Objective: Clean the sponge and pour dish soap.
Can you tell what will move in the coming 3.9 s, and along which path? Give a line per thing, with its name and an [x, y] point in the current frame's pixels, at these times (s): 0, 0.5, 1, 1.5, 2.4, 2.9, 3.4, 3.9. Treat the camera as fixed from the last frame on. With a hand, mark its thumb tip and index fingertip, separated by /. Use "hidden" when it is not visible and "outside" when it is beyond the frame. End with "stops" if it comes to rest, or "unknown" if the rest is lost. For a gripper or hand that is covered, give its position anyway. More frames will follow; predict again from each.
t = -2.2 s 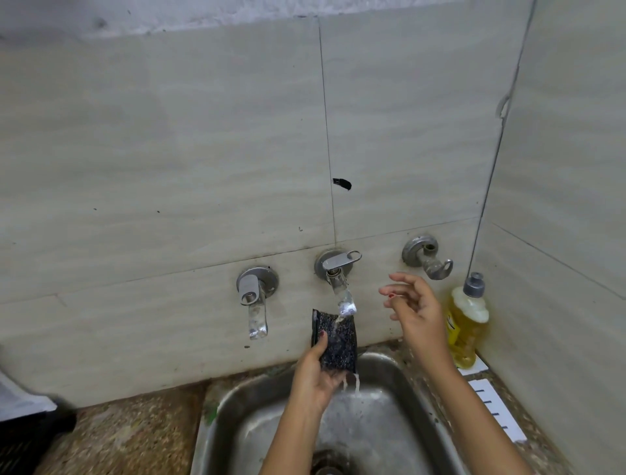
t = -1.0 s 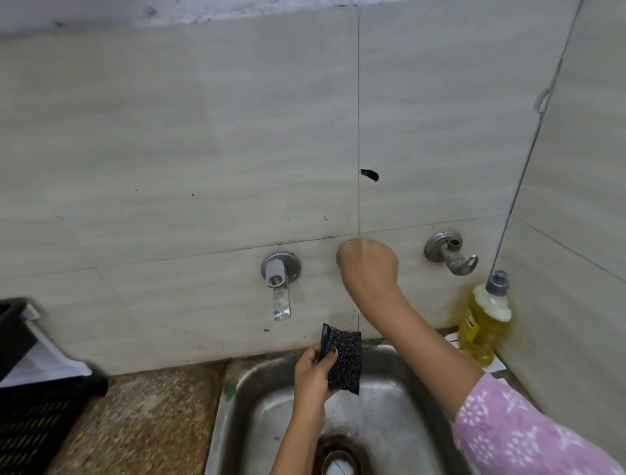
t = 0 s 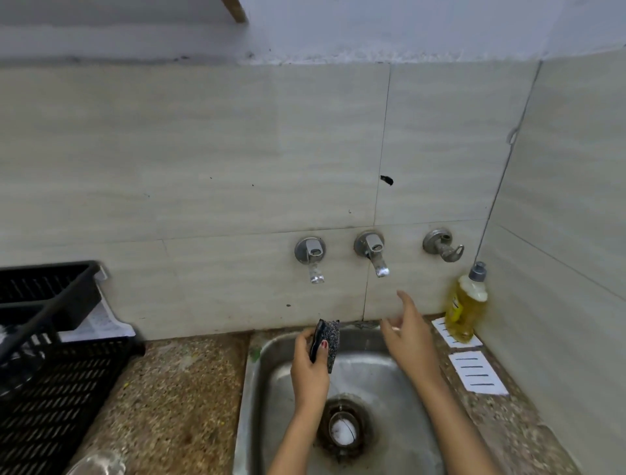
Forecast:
black speckled sponge: [328, 343] [339, 364] [356, 351] [351, 347] [375, 383] [366, 387] [356, 387] [352, 394]
yellow dish soap bottle: [467, 305] [467, 305] [467, 305] [468, 304] [457, 332] [440, 307] [430, 302] [428, 308]
left hand: [322, 343]/[316, 329] [332, 361]/[325, 356] [352, 347]/[349, 339] [347, 344]/[346, 337] [366, 378]/[367, 379] [356, 378]/[356, 380] [344, 378]/[346, 376] [342, 383]/[345, 385]
right hand: [383, 320]/[400, 290] [436, 375]/[444, 361] [469, 328]/[485, 324] [450, 307]/[471, 304] [467, 346]/[440, 312] [435, 304]/[413, 292] [413, 297]/[400, 291] [417, 311]/[398, 295]

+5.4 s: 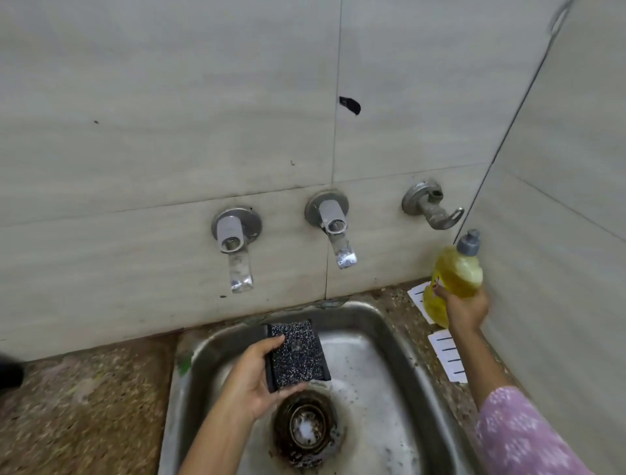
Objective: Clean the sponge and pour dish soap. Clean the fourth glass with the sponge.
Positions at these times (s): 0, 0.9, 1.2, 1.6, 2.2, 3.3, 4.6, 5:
black speckled sponge: [296, 355] [306, 371] [295, 436] outside outside [324, 463] outside outside
clear glass cup with handle: outside outside outside outside outside [205, 461] outside outside
left hand: [289, 342]/[296, 344] [296, 356]/[304, 359] [266, 408]/[293, 417] outside outside [203, 473]/outside outside outside
right hand: [432, 285]/[459, 281] [434, 335]/[439, 328] [341, 408]/[321, 411] outside outside [328, 454]/[326, 463] outside outside

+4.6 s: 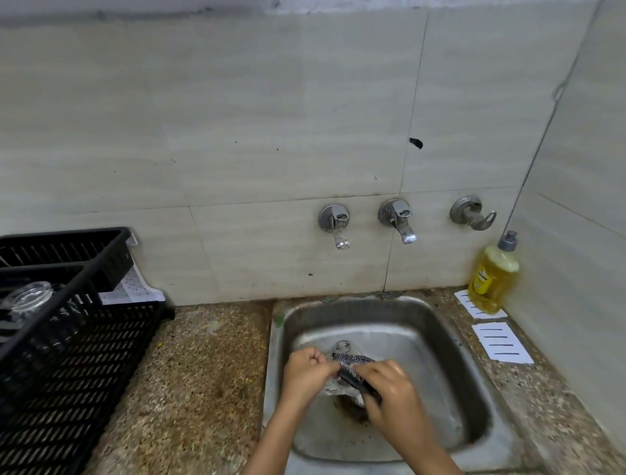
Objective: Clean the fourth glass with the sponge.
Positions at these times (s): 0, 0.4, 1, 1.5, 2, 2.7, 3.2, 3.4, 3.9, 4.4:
black speckled sponge: [356, 373] [359, 367] [360, 369] [377, 355] [351, 350] [348, 348] [353, 345] [355, 344] [354, 348] [348, 347]
clear glass cup with handle: [342, 371] [343, 372] [350, 362] [359, 353] [334, 334] [340, 347] [342, 340] [344, 335] [348, 341] [349, 345]
left hand: [335, 367]/[324, 367] [341, 363]/[334, 367] [345, 352]/[340, 360] [360, 329]/[353, 310] [326, 316]/[353, 319] [330, 329]/[348, 324] [337, 319]/[347, 320] [347, 326]/[352, 314] [350, 339]/[348, 320] [351, 313]/[348, 312]
right hand: [363, 391]/[351, 370] [354, 379]/[352, 359] [342, 379]/[353, 379] [356, 358]/[359, 365] [342, 358]/[330, 332] [349, 346]/[335, 339] [345, 337]/[341, 340] [343, 331]/[340, 321] [338, 335]/[336, 329] [352, 350]/[341, 345]

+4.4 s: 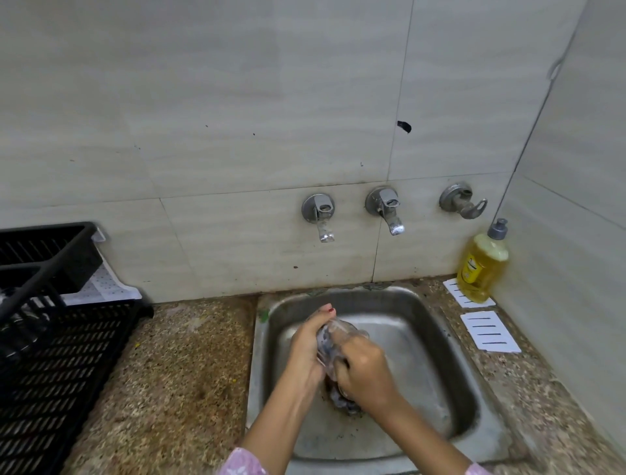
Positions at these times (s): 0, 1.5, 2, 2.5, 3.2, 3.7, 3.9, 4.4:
black speckled sponge: [333, 348] [341, 346] [338, 348] [355, 364] [353, 331] [368, 325] [368, 321] [377, 314]
clear glass cup with handle: [334, 345] [340, 336] [334, 338] [330, 345] [336, 369] [341, 355] [336, 344] [332, 332]
left hand: [336, 311]/[332, 310] [333, 311]/[348, 323] [325, 319]/[334, 326] [329, 321]/[334, 326] [345, 337]/[354, 343] [348, 338]/[351, 345] [330, 327]/[343, 330] [331, 312]/[345, 314]
right hand: [337, 351]/[325, 345] [332, 347]/[330, 338] [334, 351]/[326, 343] [333, 347]/[324, 347] [342, 338]/[343, 328] [348, 323]/[358, 330] [347, 320]/[357, 325] [360, 314]/[366, 310]

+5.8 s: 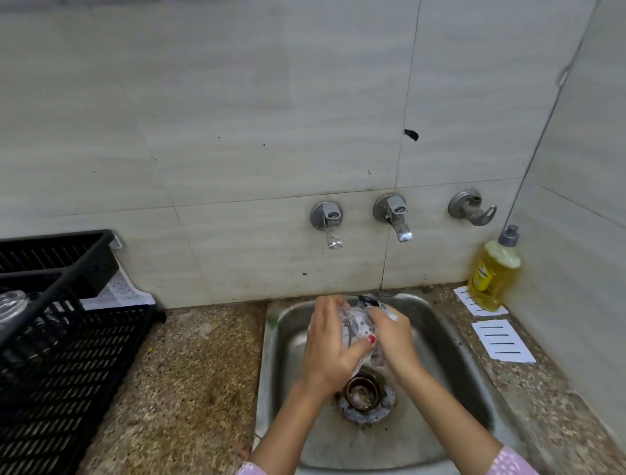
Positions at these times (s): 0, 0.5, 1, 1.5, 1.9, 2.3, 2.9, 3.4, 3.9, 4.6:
black speckled sponge: [377, 309] [386, 307] [370, 310] [380, 311] [373, 320] [387, 304] [372, 324] [375, 313] stops
clear glass cup with handle: [354, 331] [356, 335] [356, 327] [351, 332] [356, 332] [354, 332] [356, 337] [351, 339] [339, 318] [344, 324]
left hand: [372, 339]/[352, 309] [353, 303]/[358, 309] [365, 318]/[354, 303] [349, 311]/[370, 326] [371, 337]/[362, 309] [349, 302]/[369, 311] [369, 340]/[360, 311] [336, 305]/[353, 319] [358, 308]/[358, 344] [342, 312]/[356, 320]
right hand: [369, 311]/[362, 318] [371, 309]/[369, 293] [363, 308]/[358, 314] [366, 311]/[365, 292] [369, 309]/[354, 317] [372, 301]/[371, 298] [364, 316]/[349, 321] [356, 314]/[364, 288] [363, 313]/[358, 320] [366, 309]/[366, 297]

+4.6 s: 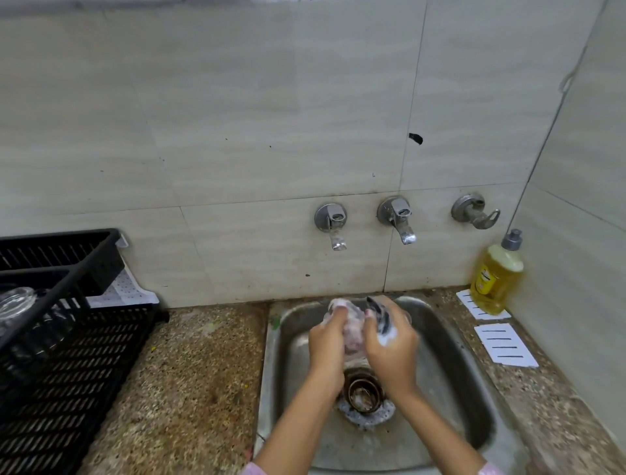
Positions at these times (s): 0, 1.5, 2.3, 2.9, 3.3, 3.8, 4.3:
black speckled sponge: [380, 319] [366, 322] [372, 321] [368, 333] [380, 318] [379, 327] [398, 318]
clear glass cup with handle: [348, 326] [345, 344] [351, 356] [346, 351] [342, 323] [347, 335] [365, 338]
left hand: [346, 314]/[360, 322] [331, 314]/[351, 322] [339, 321]/[357, 336] [347, 321]/[363, 331] [367, 319]/[359, 347] [342, 322]/[358, 331] [380, 364]/[382, 340]
right hand: [370, 311]/[370, 300] [345, 321]/[348, 299] [351, 319]/[362, 300] [358, 318]/[355, 307] [368, 320]/[361, 324] [366, 321]/[363, 300] [383, 320]/[378, 319]

